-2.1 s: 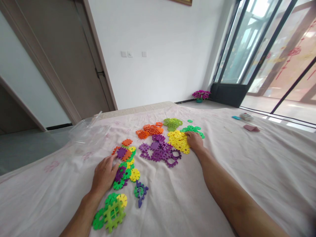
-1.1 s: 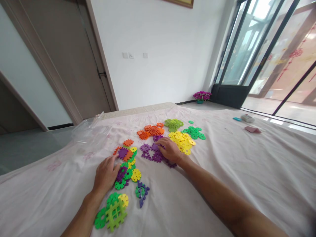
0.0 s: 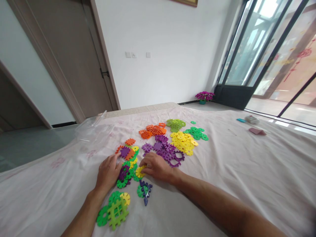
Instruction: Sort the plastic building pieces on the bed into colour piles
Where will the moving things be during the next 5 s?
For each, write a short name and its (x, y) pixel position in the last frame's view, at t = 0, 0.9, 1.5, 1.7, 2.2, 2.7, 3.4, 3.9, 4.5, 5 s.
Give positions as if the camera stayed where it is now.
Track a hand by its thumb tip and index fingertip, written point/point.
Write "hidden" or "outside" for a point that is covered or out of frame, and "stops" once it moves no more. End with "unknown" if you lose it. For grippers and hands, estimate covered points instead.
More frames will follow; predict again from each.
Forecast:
yellow snowflake disc: (140, 172) (140, 172) (140, 174) (141, 174) (146, 168) (148, 165) (144, 165) (146, 162) (163, 141) hidden
right hand: (141, 171)/(141, 168) (156, 148)/(153, 149) (138, 182)/(136, 176) (139, 182)/(139, 175) (145, 166)/(141, 167) (148, 162)/(144, 162) (146, 168)/(141, 166) (147, 164)/(142, 162) (165, 137)/(161, 134) (160, 143)/(155, 141)

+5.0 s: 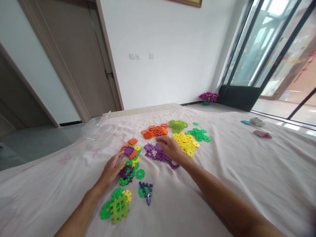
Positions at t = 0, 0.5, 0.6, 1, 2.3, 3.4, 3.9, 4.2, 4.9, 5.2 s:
dark blue triangle piece: (147, 192) (147, 192) (147, 192) (146, 182) (160, 146) stops
lime green lattice square: (119, 208) (129, 194) (133, 182) (129, 160) hidden hidden hidden hidden hidden hidden
left hand: (122, 159)/(123, 153) (137, 201)/(132, 172) (140, 185)/(134, 163) (132, 158)/(127, 150) (115, 156)/(117, 151) (119, 156)/(123, 155) stops
right hand: (162, 143)/(157, 141) (145, 166)/(140, 164) (145, 166)/(139, 164) (147, 185)/(142, 170) (136, 170)/(140, 161) (167, 132)/(165, 128) (170, 126)/(167, 123) (170, 127)/(168, 128) (172, 124)/(168, 121) (186, 123)/(185, 122)

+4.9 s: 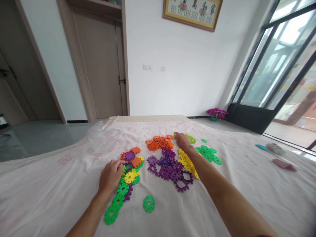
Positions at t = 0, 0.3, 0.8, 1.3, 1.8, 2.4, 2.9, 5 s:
green snowflake disc: (149, 204) (149, 204) (149, 204) (149, 204) (149, 204) (153, 182) (207, 148) hidden
orange toothed square: (136, 162) (136, 162) (136, 162) (136, 162) (136, 162) (136, 162) (136, 162) (158, 145)
right hand: (179, 138)/(175, 134) (195, 140)/(193, 138) (203, 150)/(200, 147) (183, 146)/(181, 147) (156, 164)/(154, 163) (153, 184)/(151, 183) (205, 149)/(206, 143) (158, 151)/(156, 145)

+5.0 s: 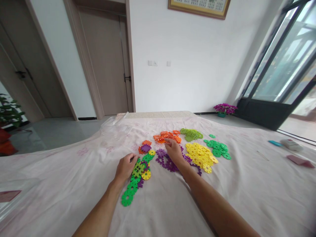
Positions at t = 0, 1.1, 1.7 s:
purple toothed square: (146, 148) (158, 147) hidden
right hand: (166, 145)/(164, 139) (160, 149)/(161, 144) (148, 153)/(147, 152)

